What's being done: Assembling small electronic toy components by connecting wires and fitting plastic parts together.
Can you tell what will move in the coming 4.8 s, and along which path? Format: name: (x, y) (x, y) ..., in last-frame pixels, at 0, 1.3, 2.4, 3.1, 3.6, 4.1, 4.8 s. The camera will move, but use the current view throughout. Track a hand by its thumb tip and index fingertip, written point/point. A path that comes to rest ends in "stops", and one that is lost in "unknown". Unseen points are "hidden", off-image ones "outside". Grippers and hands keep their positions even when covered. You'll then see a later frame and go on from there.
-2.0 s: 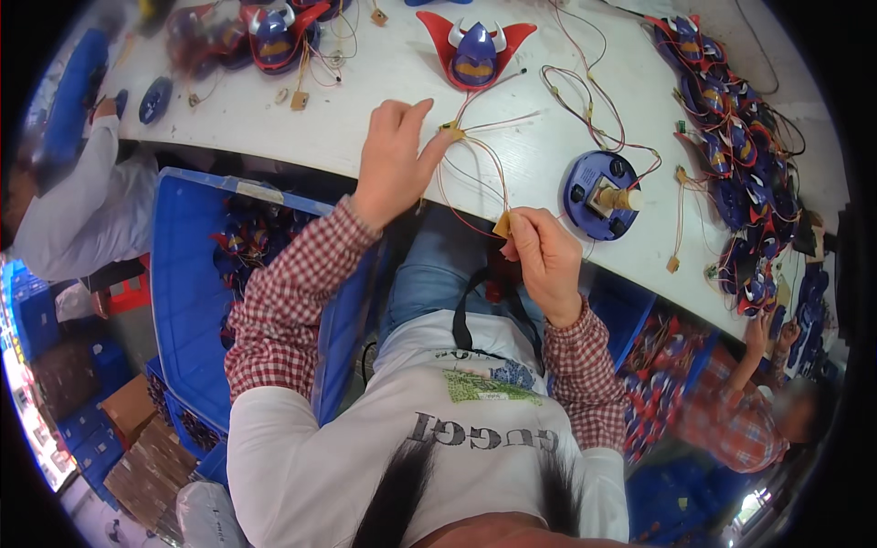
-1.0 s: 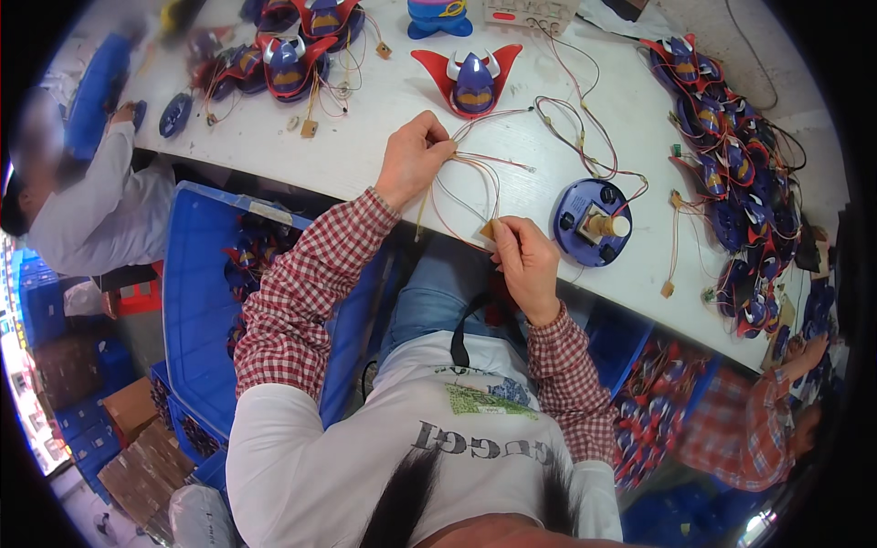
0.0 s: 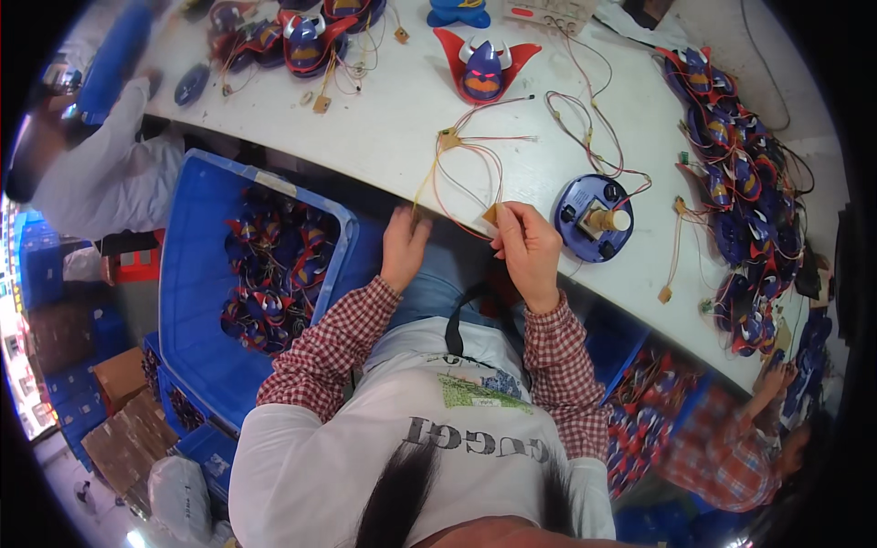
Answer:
wire harness with small circuit boards: (467, 175) (463, 169) (467, 168) (464, 150) (478, 165) (478, 165) (485, 177)
wired power test plug with white knob: (604, 219) (604, 219) (604, 219) (604, 219) (607, 219) (663, 206) (658, 201)
left hand: (429, 225)/(419, 208) (485, 209)/(485, 216) (492, 208)/(493, 216) (505, 172)/(509, 174) (577, 249)/(584, 174) (588, 250)/(596, 171) (504, 94)/(472, 52)
right hand: (504, 214)/(499, 210) (501, 225)/(503, 219) (509, 226)/(509, 216) (518, 221)/(528, 194) (596, 221)/(618, 201) (653, 203)/(662, 199) (471, 161)/(453, 135)

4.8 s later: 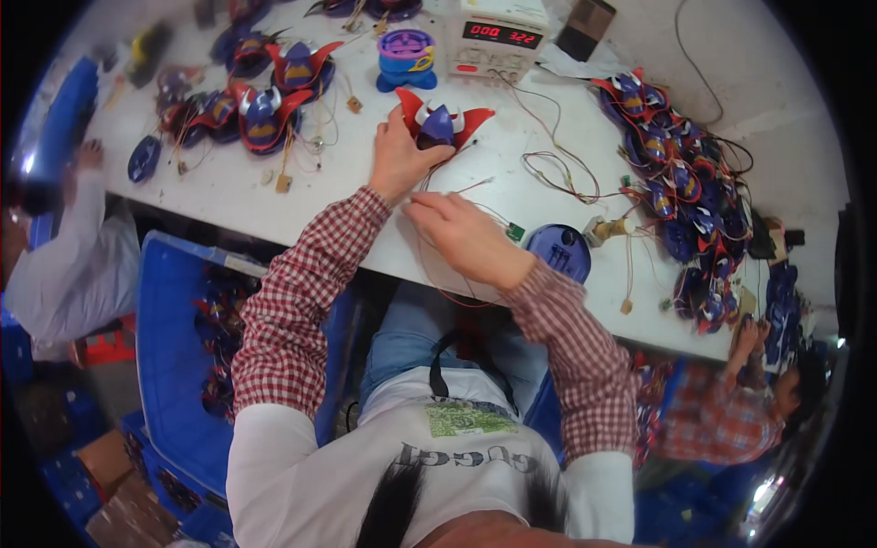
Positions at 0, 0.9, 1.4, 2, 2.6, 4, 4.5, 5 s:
purple horned toy head with red collar: (438, 127) (562, 232) (567, 247) (213, 177) (223, 104) hidden hidden hidden
round purple toy base: (558, 255) (546, 274) (549, 273) (235, 199) (246, 125) hidden hidden hidden
wire harness with small circuit boards: (445, 240) (499, 295) (504, 292) (240, 229) (254, 151) hidden hidden hidden
purple horned toy head with red collar: hidden hidden hidden hidden hidden (617, 87) (612, 63) (593, 64)
round purple toy base: hidden hidden hidden hidden hidden hidden (616, 106) (602, 95)
left hand: (450, 153)/(414, 113) (547, 252)/(549, 209) (548, 276)/(540, 219) (225, 192)/(203, 177) (239, 117)/(216, 130) (626, 96)/(594, 71) (623, 80)/(596, 51) (608, 86)/(586, 48)
right hand: (432, 228)/(413, 207) (573, 263)/(577, 256) (577, 245)/(592, 218) (320, 183)/(327, 105) (280, 89)/(283, 34) (653, 93)/(650, 100) (635, 89)/(634, 92) (626, 77)/(624, 84)

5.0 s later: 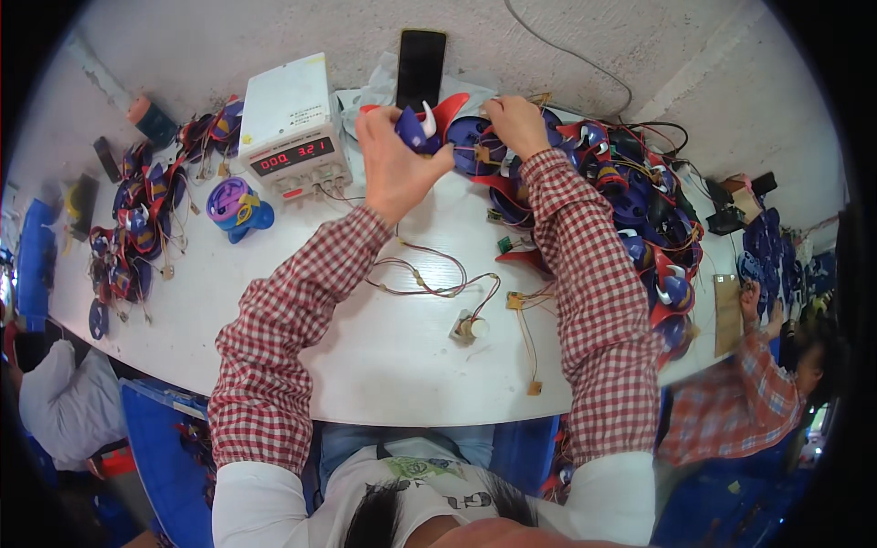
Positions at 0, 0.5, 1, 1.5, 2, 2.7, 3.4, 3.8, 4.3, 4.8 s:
wired power test plug with white knob: (469, 329) (469, 329) (469, 329) (469, 329) (469, 329) (469, 329) (410, 346) (404, 360) (401, 363) (396, 366)
purple horned toy head with red collar: (418, 129) (322, 240) (318, 282) (253, 232) (189, 407) (244, 281) (241, 312) stops
round purple toy base: (473, 142) (464, 144) (453, 147) (563, 40) (401, 367) (395, 345) (403, 341) (398, 344) (396, 360) (396, 360)
wire harness with small circuit boards: hidden (398, 210) (365, 208) (342, 281) (261, 485) (239, 416) (239, 416) (239, 416) (239, 416) (272, 400)
left hand: (444, 147)/(400, 115) (358, 256)/(288, 216) (348, 295)/(295, 263) (314, 236)/(214, 200) (230, 396)/(151, 382) (270, 288)/(224, 267) (373, 321)/(371, 307) (374, 324)/(371, 315) (269, 351)/(266, 334) (275, 350)/(268, 343)
right hand: (492, 109)/(497, 116) (471, 126)/(479, 123) (474, 141)/(482, 129) (612, 47)/(601, 27) (423, 321)/(409, 300) (480, 329)/(496, 300) (402, 355)/(407, 340) (397, 364)/(401, 352) (406, 374)/(414, 352) (355, 440)/(356, 420)

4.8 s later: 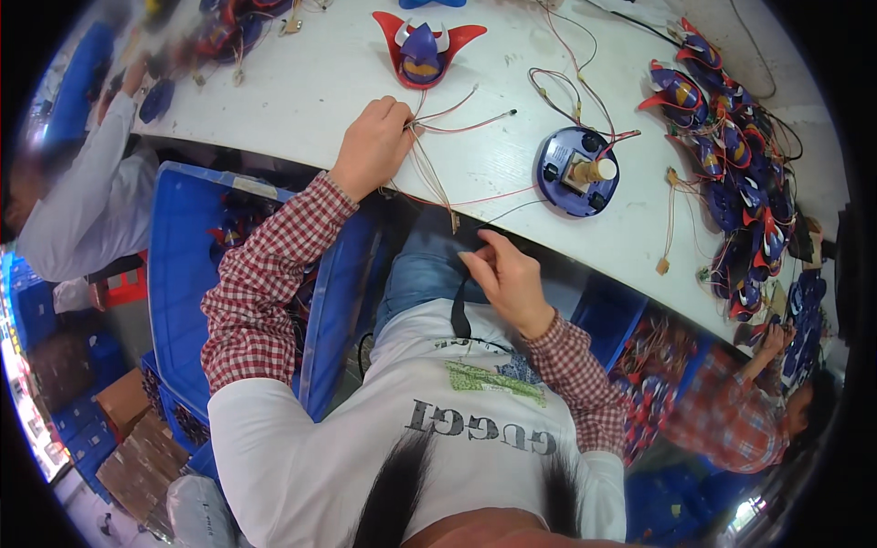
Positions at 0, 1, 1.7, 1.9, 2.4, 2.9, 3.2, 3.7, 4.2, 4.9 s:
wire harness with small circuit boards: (428, 162) (422, 169) (425, 165) (425, 166) (418, 166) (411, 163) (408, 167) (417, 165) (422, 168) (437, 160)
left hand: (415, 128)/(410, 118) (392, 223)/(384, 206) (404, 246)/(405, 244) (391, 258)/(395, 254) (419, 244)/(424, 228) (462, 220)/(455, 221) (454, 224)/(448, 227) (455, 228)/(452, 235) (459, 225)/(458, 232) (485, 264)/(488, 238)
right hand: (470, 259)/(481, 236) (462, 229)/(465, 216) (486, 212)/(488, 209) (497, 204)/(504, 202) (487, 215)/(496, 209) (476, 231)/(474, 214) (472, 234)/(469, 219) (472, 239)/(468, 227) (475, 241)/(472, 230) (588, 199)/(601, 180)

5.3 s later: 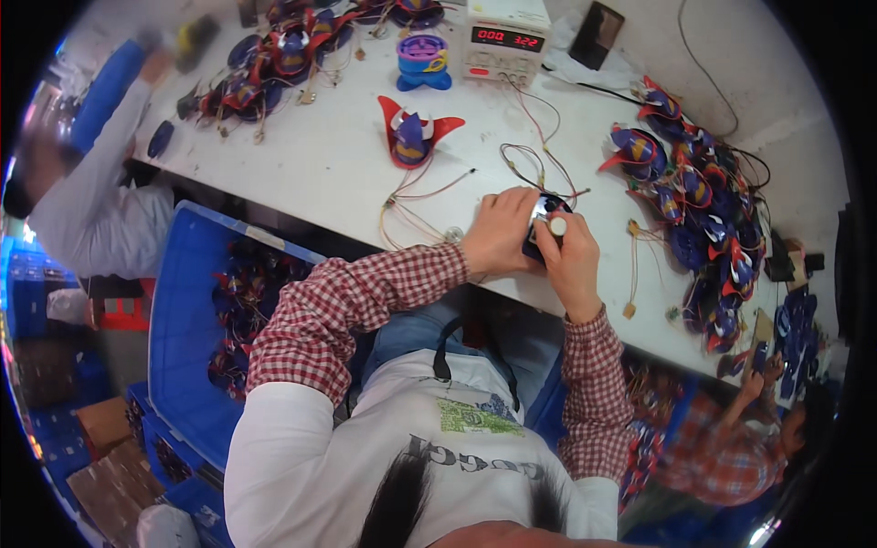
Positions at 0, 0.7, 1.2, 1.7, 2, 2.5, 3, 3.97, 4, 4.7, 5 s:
wired power test plug with white knob: (551, 229) (601, 219) stops
purple horned toy head with red collar: (411, 138) (411, 138) (418, 129) (529, 196) (548, 223) (267, 134) (222, 108) hidden hidden hidden hidden
round purple toy base: (543, 227) (544, 232) (544, 232) (533, 245) (542, 248) (288, 152) hidden hidden hidden hidden hidden
wire harness with small circuit boards: (414, 219) (414, 219) (404, 223) (493, 262) (494, 271) hidden hidden hidden hidden hidden hidden
purple horned toy head with red collar: hidden hidden hidden hidden hidden hidden hidden hidden hidden (670, 26) (575, 28)
round purple toy base: hidden hidden hidden hidden hidden hidden hidden (623, 143) (623, 142) (744, 94) (682, 162)
wire harness with small circuit boards: hidden hidden hidden hidden hidden hidden hidden hidden hidden (739, 153) (743, 399)
left hand: (538, 265)/(538, 189) (398, 167)/(364, 127) (423, 154)/(412, 122) (514, 228)/(520, 181) (529, 256)/(530, 197) (305, 154)/(304, 127) (269, 117)/(265, 101) (604, 161)/(628, 119) (601, 160)/(624, 119) (641, 41)/(696, 4) (498, 55)/(633, 1)
right hand: (540, 229)/(551, 215) (603, 212)/(622, 196) (406, 205)/(402, 196) (558, 232)/(567, 230) (564, 237)/(574, 225) (429, 224)/(431, 196) (476, 252)/(481, 242) (640, 134)/(643, 136) (640, 133)/(642, 135) (767, 111)/(760, 104) (720, 146)/(705, 131)

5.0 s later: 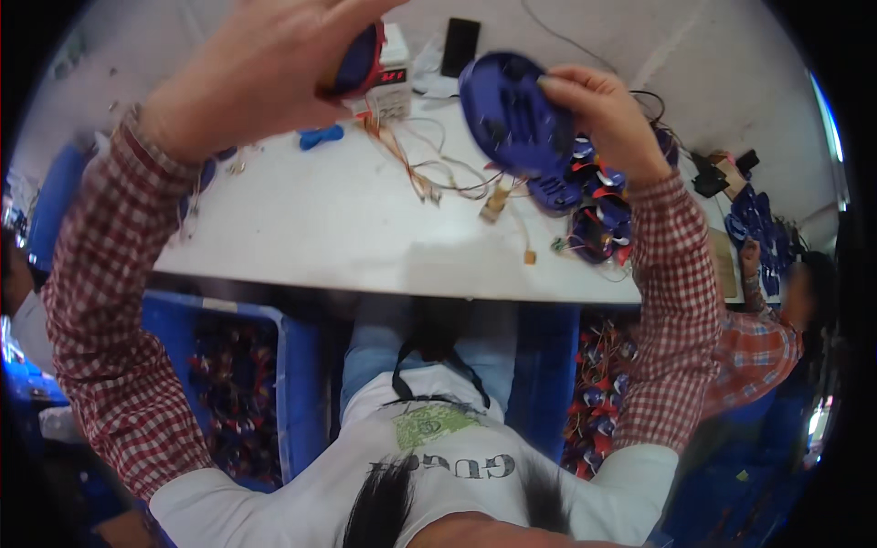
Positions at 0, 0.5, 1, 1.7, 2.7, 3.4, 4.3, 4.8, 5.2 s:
wired power test plug with white knob: (496, 203) (496, 203) (496, 203) (420, 227) (425, 219) (418, 222) stops
purple horned toy head with red collar: (356, 58) (338, 194) (345, 186) (334, 187) stops
round purple toy base: (515, 114) (421, 234) (412, 229) (406, 232) (414, 228) stops
wire harness with small circuit boards: (401, 158) (335, 282) (338, 297) (338, 297) (338, 297) (336, 276) (340, 280) (340, 276) (344, 274)
left hand: (332, 97)/(398, 15) (338, 212)/(351, 187) (350, 196)/(366, 159) (388, 214)/(384, 208) (374, 226)/(372, 218) (348, 312)/(350, 310) (338, 313)/(349, 314) (344, 311)/(346, 314) (339, 310)/(340, 304)
right hand: (549, 85)/(536, 81) (440, 211)/(446, 211) (490, 211)/(513, 188) (412, 234)/(416, 217) (418, 226)/(422, 214) (361, 330)/(354, 309) (368, 320)/(360, 308) (354, 324)/(353, 314) (358, 318)/(361, 316)

